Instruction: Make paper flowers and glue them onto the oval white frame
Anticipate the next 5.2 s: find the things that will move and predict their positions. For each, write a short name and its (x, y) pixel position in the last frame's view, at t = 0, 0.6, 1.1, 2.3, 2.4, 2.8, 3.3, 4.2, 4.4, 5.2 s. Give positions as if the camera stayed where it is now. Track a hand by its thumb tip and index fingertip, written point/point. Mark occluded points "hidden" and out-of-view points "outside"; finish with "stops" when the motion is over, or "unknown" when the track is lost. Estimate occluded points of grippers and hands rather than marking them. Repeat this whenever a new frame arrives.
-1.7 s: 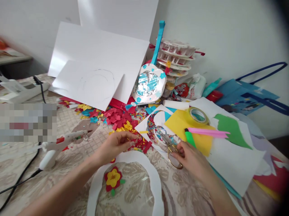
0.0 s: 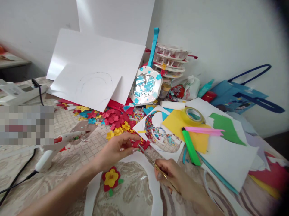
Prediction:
gold-handled scissors: (154, 164) (154, 164) (153, 164) (153, 164) (153, 164) (153, 164) (153, 164) (154, 162) (155, 163) (158, 159)
left hand: (137, 149)/(141, 140) (134, 150)/(142, 140) (135, 150)/(141, 140) (135, 149)/(142, 140) (135, 149)/(142, 139) (136, 150)/(141, 142) (135, 149)/(141, 140) (137, 146)/(139, 142) (135, 142)/(138, 142) (138, 147)/(138, 144)
right hand: (150, 175)/(162, 179) (150, 174)/(162, 180) (150, 172)/(160, 180) (148, 171)/(160, 179) (148, 170)/(160, 179) (148, 171)/(161, 180) (149, 170)/(160, 179) (151, 177)/(161, 179) (151, 176)/(163, 179) (152, 169)/(156, 172)

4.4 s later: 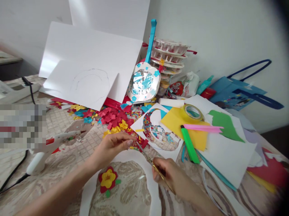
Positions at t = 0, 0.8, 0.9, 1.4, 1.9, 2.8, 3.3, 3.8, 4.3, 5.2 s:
gold-handled scissors: (153, 163) (156, 159) (157, 155) (150, 149) (155, 146) (151, 150) (152, 165) (152, 168) stops
small red paper piece: (134, 143) (134, 148) (136, 155) (140, 155) (147, 149) (137, 150) (131, 146) (130, 148) (131, 150) (131, 150)
left hand: (132, 142)/(135, 142) (135, 147)/(135, 143) (138, 151)/(138, 146) (139, 155)/(143, 147) (128, 140)/(131, 128) (138, 149)/(135, 155) (133, 143)/(129, 148) (132, 146)/(127, 148) (132, 148)/(128, 151) (132, 148)/(128, 151)
right hand: (149, 176)/(161, 178) (150, 169)/(154, 171) (149, 162)/(151, 164) (143, 157)/(144, 160) (147, 153)/(148, 154) (147, 154)/(146, 162) (148, 172)/(156, 182) (149, 177)/(158, 183) (146, 177)/(161, 181) (149, 179)/(161, 181)

